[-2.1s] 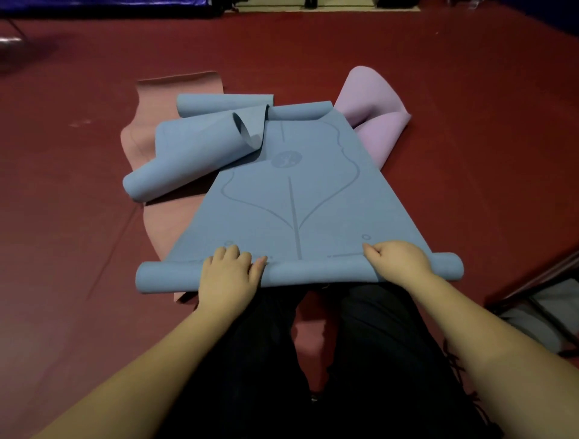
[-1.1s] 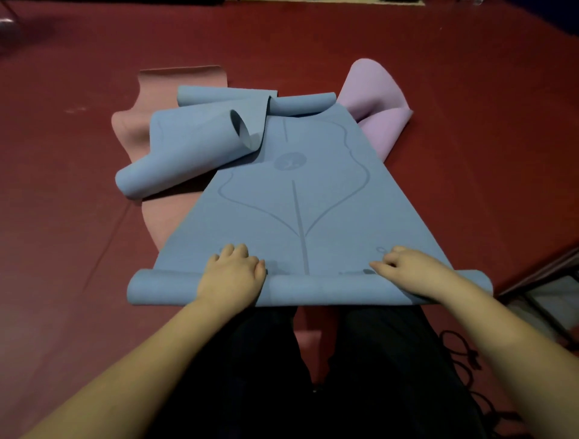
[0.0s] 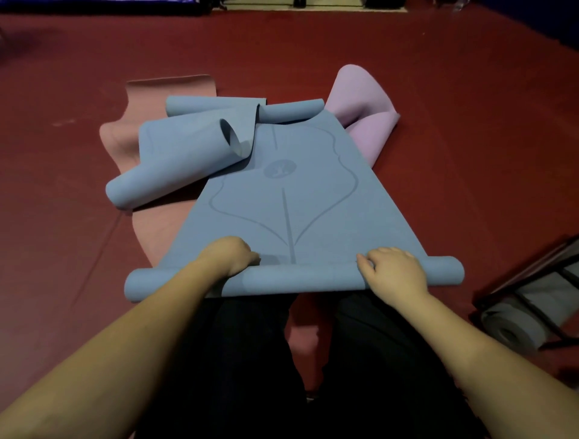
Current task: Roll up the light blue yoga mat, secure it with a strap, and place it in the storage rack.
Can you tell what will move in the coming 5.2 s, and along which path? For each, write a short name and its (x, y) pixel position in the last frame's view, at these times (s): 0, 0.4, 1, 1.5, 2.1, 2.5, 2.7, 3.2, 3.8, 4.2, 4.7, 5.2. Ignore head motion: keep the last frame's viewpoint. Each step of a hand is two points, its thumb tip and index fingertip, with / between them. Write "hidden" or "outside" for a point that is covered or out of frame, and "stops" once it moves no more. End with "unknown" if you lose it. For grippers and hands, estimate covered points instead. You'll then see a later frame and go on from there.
light blue yoga mat with line markings: (289, 223) (289, 218) (289, 211) (288, 234) (291, 231) (291, 225) (289, 222) (290, 218) (294, 235) (291, 227) (290, 223) (293, 220)
left hand: (256, 252)/(243, 266) (254, 258)/(236, 277) (255, 227)/(240, 243) (252, 254)/(245, 259) (262, 259)/(242, 281) (262, 238)/(245, 252) (250, 241)/(247, 230) (266, 233)/(245, 251) (270, 248)/(258, 263) (267, 241)/(251, 245) (256, 232)/(243, 255) (265, 226)/(245, 246)
right hand: (358, 255)/(374, 272) (353, 242)/(362, 254) (351, 236)/(365, 251) (355, 257)/(375, 273) (353, 251)/(365, 261) (344, 253)/(363, 263) (342, 244)/(361, 257) (342, 229)/(357, 241) (354, 248)/(368, 263) (348, 258)/(364, 262) (342, 241)/(361, 252) (341, 225)/(356, 236)

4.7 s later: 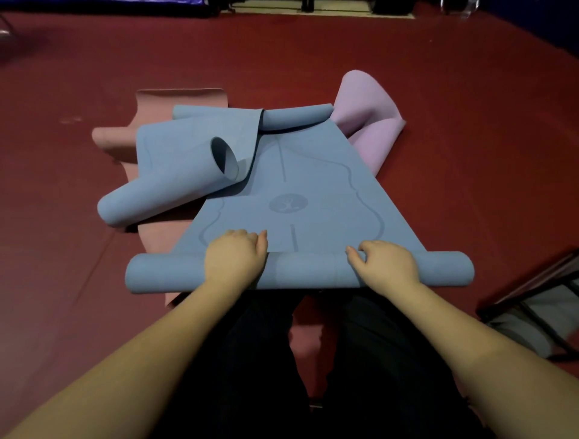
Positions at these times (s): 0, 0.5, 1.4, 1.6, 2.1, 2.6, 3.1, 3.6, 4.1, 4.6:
light blue yoga mat with line markings: (297, 228) (299, 225) (303, 240) (301, 236) (301, 230) (300, 225) (301, 233) (305, 240) (308, 235) (307, 230)
left hand: (263, 237)/(248, 260) (272, 230)/(251, 250) (273, 245)/(254, 253) (272, 231)/(256, 251) (268, 250)/(249, 266) (275, 225)/(257, 245) (274, 222)/(259, 225) (276, 258)/(254, 269) (282, 226)/(261, 247) (279, 223)/(259, 240)
right hand: (349, 248)/(367, 260) (348, 231)/(363, 243) (353, 270)/(366, 269) (348, 252)/(364, 263) (339, 239)/(352, 243) (342, 250)/(353, 251) (350, 229)/(363, 242) (342, 245)/(351, 249) (354, 248)/(362, 250) (346, 236)/(362, 245)

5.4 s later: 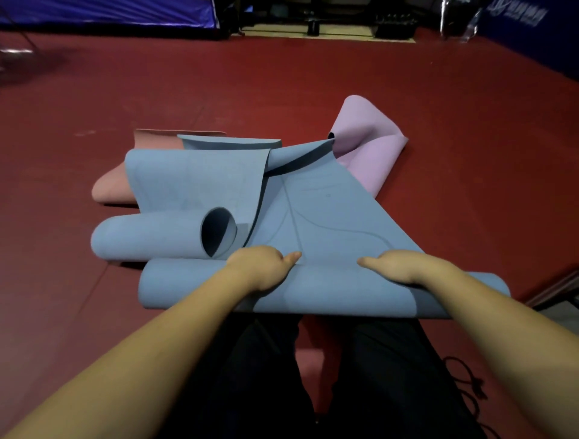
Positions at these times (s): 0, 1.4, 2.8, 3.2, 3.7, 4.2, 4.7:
light blue yoga mat with line markings: (318, 261) (325, 249) (351, 266) (351, 261) (350, 254) (355, 275) (350, 269)
left hand: (298, 250)/(276, 270) (297, 243)/(275, 259) (326, 244)/(301, 252) (325, 242)/(310, 245) (317, 253)/(292, 254) (329, 244)/(301, 259) (330, 243)/(311, 246)
right hand: (360, 259)/(374, 265) (357, 244)/(372, 257) (386, 263)/(395, 270) (372, 276)/(399, 287) (375, 248)/(395, 258) (381, 258)/(391, 261) (370, 272)/(393, 284)

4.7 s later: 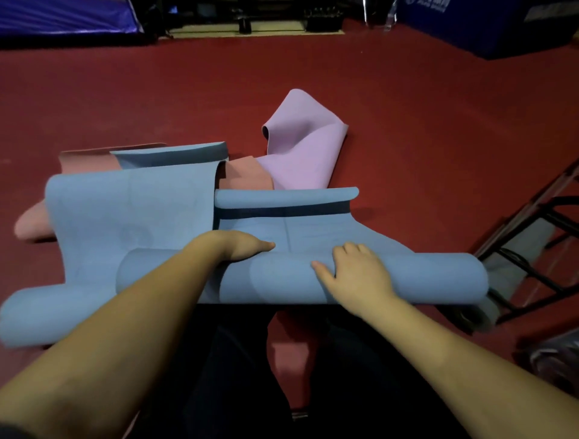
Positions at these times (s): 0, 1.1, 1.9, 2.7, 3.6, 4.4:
left hand: (277, 241)/(262, 246) (252, 226)/(233, 250) (263, 231)/(249, 243) (267, 236)/(246, 251) (278, 236)/(264, 240) (276, 273)/(253, 252)
right hand: (317, 262)/(342, 269) (312, 234)/(322, 235) (307, 254)/(332, 261) (315, 223)/(337, 242) (319, 245)/(337, 257) (313, 240)/(333, 244)

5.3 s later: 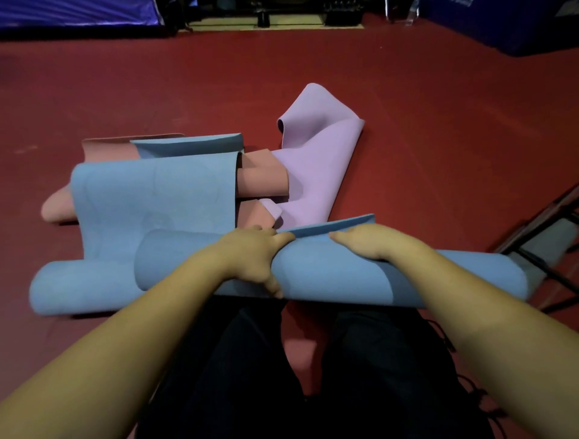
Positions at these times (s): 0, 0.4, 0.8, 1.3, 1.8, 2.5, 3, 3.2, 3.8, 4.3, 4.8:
light blue yoga mat with line markings: (324, 268) (321, 257) (322, 250) (324, 241) (329, 253) (317, 254) (316, 247) (317, 246) (320, 240) (314, 255) (312, 248)
left hand: (282, 296)/(293, 244) (279, 268)/(293, 241) (290, 251)/(289, 226) (280, 279)/(279, 223) (287, 287)/(289, 223) (284, 260)/(295, 244) (292, 256)/(280, 223) (281, 296)/(277, 231) (289, 269)/(286, 205) (286, 293)/(285, 237) (281, 260)/(289, 235)
right hand: (333, 231)/(343, 241) (333, 240)/(352, 245) (329, 225)/(348, 230) (327, 206)/(344, 218) (325, 215)/(338, 220) (323, 232)/(342, 232) (317, 216)/(335, 226) (318, 213)/(335, 225) (325, 198)/(340, 209) (320, 216)/(335, 233) (320, 226)/(338, 226)

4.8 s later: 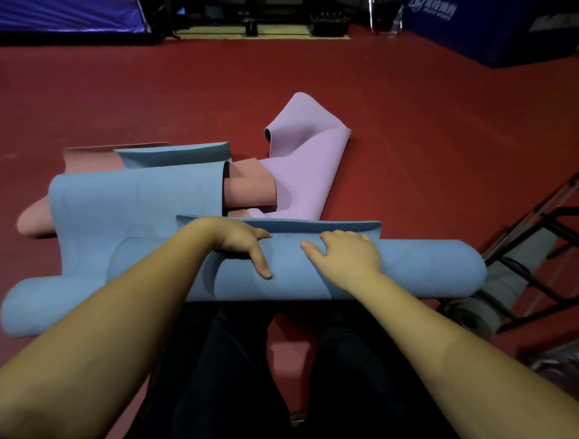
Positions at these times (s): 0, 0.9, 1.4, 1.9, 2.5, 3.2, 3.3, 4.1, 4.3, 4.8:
left hand: (265, 279)/(274, 251) (258, 312)/(258, 244) (267, 304)/(269, 232) (266, 301)/(277, 249) (267, 272)/(275, 246) (260, 304)/(263, 241) (260, 305)/(263, 239) (277, 275)/(267, 233) (274, 243)/(259, 218) (262, 216)/(249, 233)
right hand: (304, 242)/(324, 240) (301, 225)/(320, 242) (303, 228)/(314, 235) (319, 222)/(328, 234) (303, 240)/(322, 240) (301, 219)/(320, 230) (302, 221)/(320, 233) (302, 209)/(307, 212) (303, 215)/(307, 218) (282, 233)/(306, 232)

